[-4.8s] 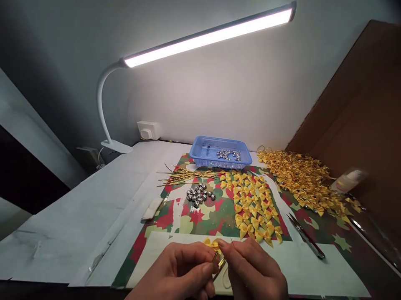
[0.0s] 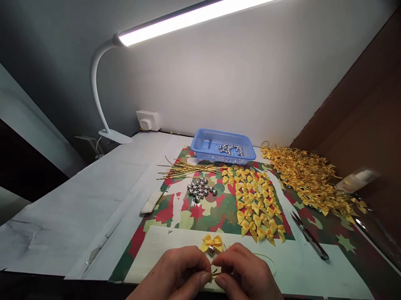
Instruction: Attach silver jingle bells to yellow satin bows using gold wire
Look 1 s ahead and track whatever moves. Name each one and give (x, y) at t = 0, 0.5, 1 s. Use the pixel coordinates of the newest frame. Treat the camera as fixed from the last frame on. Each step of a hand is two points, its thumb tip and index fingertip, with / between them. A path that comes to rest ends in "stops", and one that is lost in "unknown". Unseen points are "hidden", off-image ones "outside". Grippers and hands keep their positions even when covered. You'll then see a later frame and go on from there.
gold wire piece: (215, 273) (216, 272) (225, 272)
needle with yellow thread: (266, 258) (266, 259) (233, 248)
right hand: (220, 277)/(211, 268) (222, 268)/(219, 280) (228, 266)/(225, 277)

